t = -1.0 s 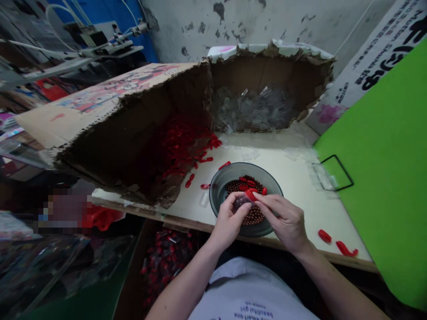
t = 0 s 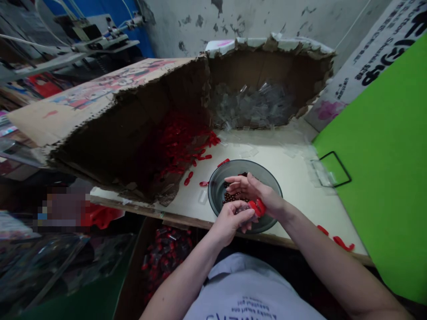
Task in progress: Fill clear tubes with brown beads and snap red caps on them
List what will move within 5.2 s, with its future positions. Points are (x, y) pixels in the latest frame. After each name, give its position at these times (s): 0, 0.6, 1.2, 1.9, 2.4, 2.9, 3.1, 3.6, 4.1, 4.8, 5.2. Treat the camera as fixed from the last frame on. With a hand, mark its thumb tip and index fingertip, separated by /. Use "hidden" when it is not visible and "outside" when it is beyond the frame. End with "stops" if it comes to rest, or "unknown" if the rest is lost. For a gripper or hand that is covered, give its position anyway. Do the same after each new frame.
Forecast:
gray bowl of brown beads: (245, 196) (245, 196) (245, 196) (245, 196) (245, 196) (245, 196) (245, 196) (245, 196) (245, 196) (248, 195) (256, 193)
clear plastic tube: (248, 211) (246, 214) (241, 196) (242, 200) (235, 202) hidden hidden hidden hidden hidden hidden
red flip cap: (258, 208) (256, 214) (249, 193) (251, 196) (240, 196) hidden hidden hidden hidden hidden hidden
clear plastic tube: hidden hidden hidden hidden hidden hidden hidden hidden (300, 176) (258, 205) (253, 204)
left hand: (258, 209)/(254, 214) (263, 214)/(254, 219) (243, 202)/(248, 189) (246, 208)/(238, 185) (238, 207)/(237, 193) unknown
right hand: (249, 174)/(228, 182) (253, 180)/(235, 182) (263, 181)/(251, 181) (255, 196)/(249, 185) (245, 201)/(239, 186) (274, 188)/(269, 185) (259, 187)/(254, 186) (302, 168)/(300, 165) (299, 179)/(299, 172) (261, 204)/(258, 203) unknown

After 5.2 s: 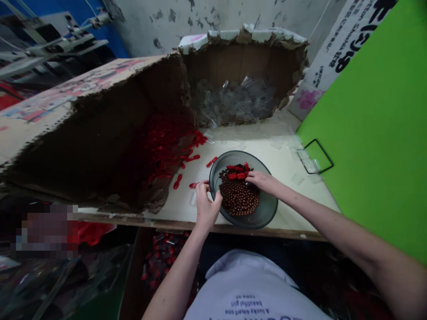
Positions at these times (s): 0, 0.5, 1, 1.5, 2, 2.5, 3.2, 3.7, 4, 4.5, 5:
gray bowl of brown beads: (244, 189) (247, 187) (243, 191) (235, 193) stops
clear plastic tube: (243, 200) (236, 199) (229, 198) (232, 187) (226, 181) (223, 184) (208, 182) (209, 188) (209, 193) (208, 192) (218, 196)
red flip cap: hidden hidden hidden hidden hidden hidden (242, 185) (236, 185) (234, 179) (228, 186) (226, 186)
left hand: (217, 191)/(212, 194) (223, 185)/(219, 187) (215, 196)/(213, 197) (204, 199)/(197, 195) (216, 190)/(222, 180) (216, 182)/(221, 182) (210, 184)/(210, 180) (211, 190)/(211, 184) (210, 191)/(211, 188) (217, 193)/(213, 187) (232, 198)/(223, 193)

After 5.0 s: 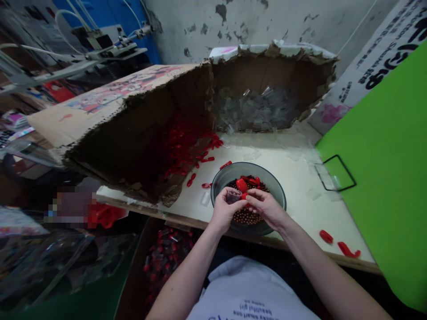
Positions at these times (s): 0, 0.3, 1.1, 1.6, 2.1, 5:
clear plastic tube: (233, 197) (233, 197) (237, 195) (241, 198) (243, 202) hidden
red flip cap: (243, 188) (246, 187) (254, 204) (258, 189) (250, 196) hidden
clear plastic tube: (314, 193) (314, 193) (314, 193) (314, 193) (314, 193) (305, 195)
left hand: (247, 201)/(238, 195) (247, 200)/(238, 194) (252, 198)/(247, 191) (254, 201)/(250, 198) (253, 208)/(248, 205) unknown
right hand: (245, 198)/(245, 195) (251, 195)/(249, 192) (256, 199)/(249, 203) (258, 196)/(254, 186) (254, 204)/(246, 188) (304, 199)/(306, 190)

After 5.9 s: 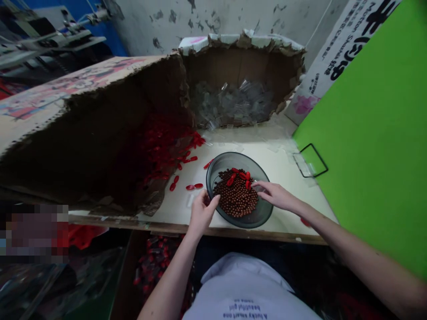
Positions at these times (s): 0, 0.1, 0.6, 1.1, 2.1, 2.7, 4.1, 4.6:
gray bowl of brown beads: (240, 189) (240, 189) (244, 189) (244, 187) (235, 194) (243, 189) (231, 202) (231, 202)
clear plastic tube: (257, 188) (257, 192) hidden hidden (230, 189) hidden (223, 197) (228, 198)
left hand: (219, 195)/(213, 202) (219, 195)/(213, 201) (227, 194)/(217, 200) (231, 189)/(221, 195) (212, 203)/(205, 208) (227, 194)/(218, 199) (225, 191)/(230, 190) (230, 204)/(235, 193)
right hand: (260, 193)/(252, 188) (259, 197)/(251, 189) (248, 184)/(247, 186) (245, 200)/(245, 203) (233, 193)/(231, 186) (242, 201)/(242, 204) (232, 189)/(224, 177) (237, 195)/(238, 189)

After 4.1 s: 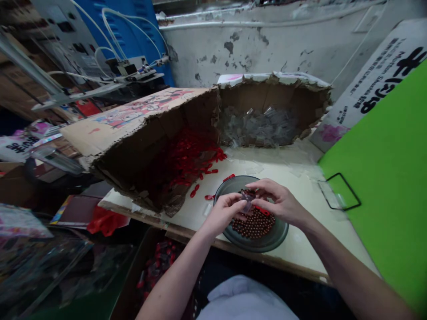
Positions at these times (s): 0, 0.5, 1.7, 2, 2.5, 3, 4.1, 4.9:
clear plastic tube: (246, 206) (250, 208) (251, 193) (253, 191) (254, 192) (259, 206) (235, 214) (245, 214)
red flip cap: hidden hidden hidden hidden hidden hidden (256, 200) (249, 206)
left hand: (248, 201)/(251, 202) (252, 213)/(256, 205) (252, 199)/(256, 188) (255, 201)/(257, 186) (256, 205)/(259, 187) (259, 214)/(265, 201) (238, 215)/(239, 210) (248, 217)/(250, 219)
right hand: (254, 201)/(247, 189) (259, 206)/(259, 202) (271, 190)/(267, 186) (275, 188)/(271, 181) (278, 191)/(274, 181) (266, 198)/(262, 199) (256, 206)/(253, 204) (253, 214)/(250, 211)

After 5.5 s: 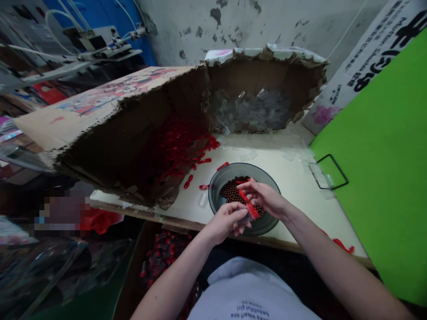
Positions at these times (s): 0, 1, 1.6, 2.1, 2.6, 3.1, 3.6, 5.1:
clear plastic tube: (244, 216) (249, 212) (236, 205) (248, 216) (248, 219) (239, 207) (240, 206) hidden
red flip cap: (250, 205) (258, 211) (253, 197) (259, 211) (259, 223) (250, 203) (251, 206) hidden
left hand: (249, 209)/(248, 214) (258, 206)/(252, 216) (248, 206)/(247, 198) (257, 211)/(256, 217) (260, 216)/(254, 226) (250, 206)/(251, 206) (242, 211)/(244, 188) (197, 207)/(193, 203)
right hand: (250, 181)/(240, 189) (251, 187)/(247, 202) (266, 185)/(252, 191) (238, 180)/(227, 189) (246, 185)/(224, 193) (268, 173)/(247, 176) (251, 214)/(246, 194) (288, 192)/(286, 187)

